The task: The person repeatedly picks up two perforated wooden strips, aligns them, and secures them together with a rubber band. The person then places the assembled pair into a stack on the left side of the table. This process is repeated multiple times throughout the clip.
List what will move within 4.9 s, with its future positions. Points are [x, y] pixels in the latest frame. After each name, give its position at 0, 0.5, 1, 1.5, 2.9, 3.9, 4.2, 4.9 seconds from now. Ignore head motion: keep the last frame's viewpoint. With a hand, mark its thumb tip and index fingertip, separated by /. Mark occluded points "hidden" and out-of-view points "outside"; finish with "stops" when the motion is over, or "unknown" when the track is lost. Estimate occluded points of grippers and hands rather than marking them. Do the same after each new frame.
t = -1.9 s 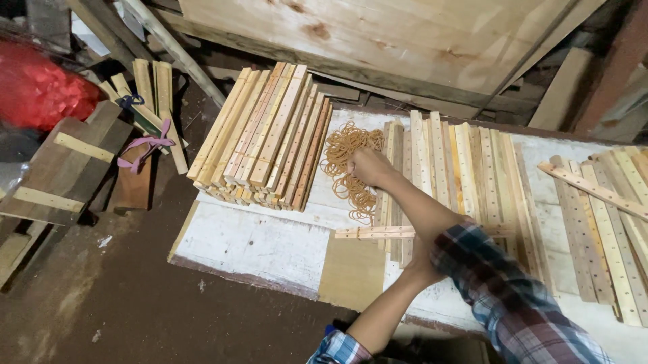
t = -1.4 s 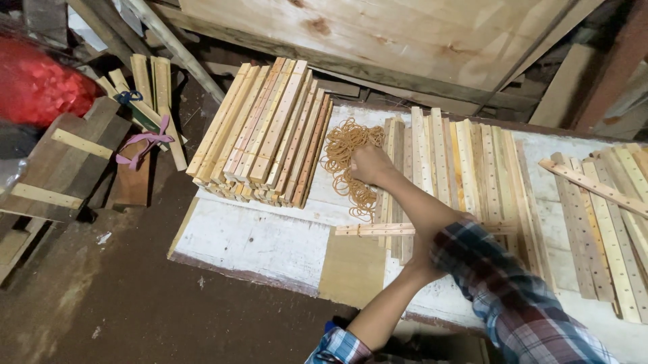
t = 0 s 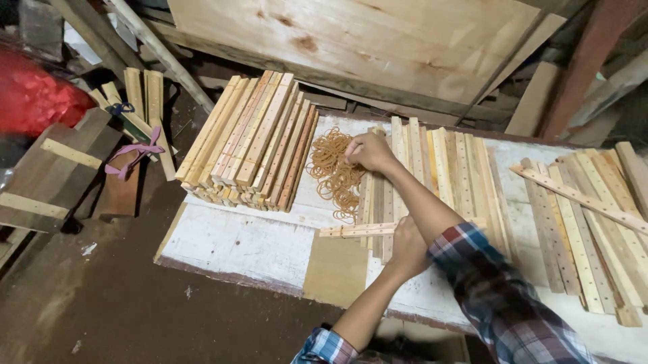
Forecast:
pair of perforated wooden strips: [395, 231] [390, 231] [385, 234] [385, 233] [385, 236] [440, 181] [436, 175] [425, 168]
tan rubber band: [349, 155] [349, 155] [443, 207] [475, 240] [464, 256] [467, 257] [467, 252] [467, 244]
right hand: [346, 164]/[344, 158] [347, 154]/[345, 151] [448, 202]/[439, 194] [461, 241]/[481, 210] [465, 268]/[472, 239] [450, 264]/[473, 236] [458, 252]/[474, 239] [455, 251]/[479, 231]

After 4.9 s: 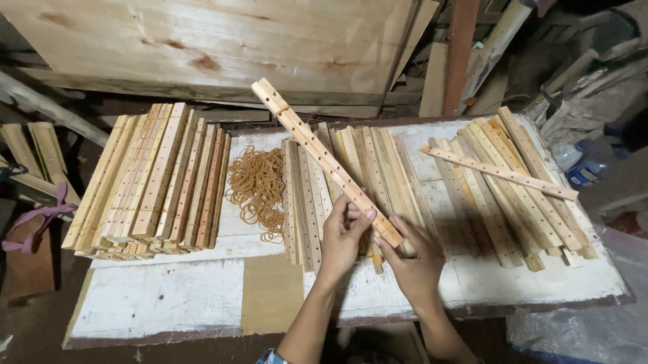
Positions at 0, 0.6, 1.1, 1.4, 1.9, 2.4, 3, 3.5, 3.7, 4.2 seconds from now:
pair of perforated wooden strips: [332, 167] [339, 166] [336, 165] [336, 167] [336, 172] [339, 172] [344, 176] stops
tan rubber band: [387, 230] [389, 231] [384, 230] [379, 233] [378, 238] [375, 240] [375, 242] stops
left hand: [373, 211]/[367, 213] [379, 212]/[374, 210] [373, 212]/[365, 218] [373, 216]/[359, 225] [372, 222]/[356, 230] [373, 225]/[358, 234] [375, 231]/[365, 233] [376, 230]/[368, 232] [376, 230]/[363, 214] [376, 231]/[356, 205]
right hand: [379, 238]/[394, 215] [377, 235]/[389, 215] [373, 236]/[387, 218] [369, 234]/[380, 216] [366, 242]/[379, 219] [366, 243]/[374, 221] [365, 250]/[374, 224] [372, 244]/[377, 222] stops

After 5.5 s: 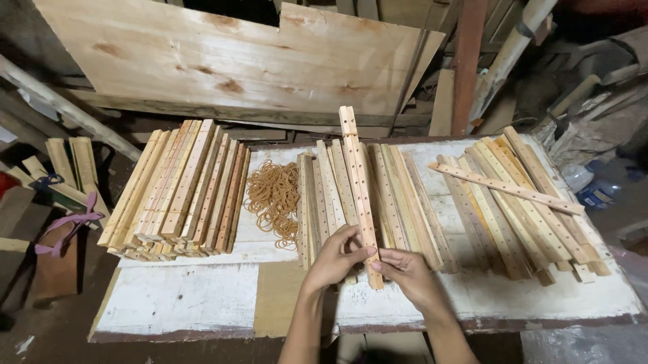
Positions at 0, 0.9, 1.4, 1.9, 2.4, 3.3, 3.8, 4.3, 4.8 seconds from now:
pair of perforated wooden strips: [360, 195] [358, 195] [354, 198] [335, 192] [301, 193] [260, 193] [160, 166] [155, 165] [157, 172]
tan rubber band: [373, 266] [371, 265] [366, 264] [342, 257] [314, 257] [275, 257] hidden hidden hidden
left hand: [374, 248]/[370, 235] [370, 248]/[360, 221] [366, 246]/[355, 220] [343, 237]/[331, 212] [313, 233]/[302, 212] [275, 231]/[264, 213] [178, 210]/[168, 194] [156, 196]/[154, 180] [165, 194]/[162, 192]
right hand: [371, 266]/[365, 250] [369, 262]/[365, 249] [365, 260]/[360, 250] [340, 255]/[344, 232] [308, 250]/[310, 234] [269, 252]/[274, 236] [174, 234]/[189, 214] [160, 213]/[183, 180] [151, 214]/[181, 174]

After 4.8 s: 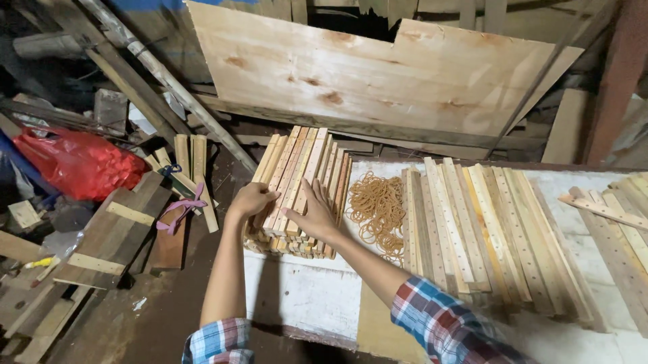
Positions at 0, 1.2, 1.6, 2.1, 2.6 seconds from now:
pair of perforated wooden strips: [279, 176] [301, 183] stops
left hand: [281, 197]/[275, 194] [563, 308]/[550, 281] [558, 314]/[545, 283] [553, 316]/[548, 276] [547, 317]/[561, 279]
right hand: [279, 215]/[302, 181] [546, 312]/[554, 293] [542, 317]/[550, 291] [545, 313]/[552, 289] [542, 317]/[546, 291]

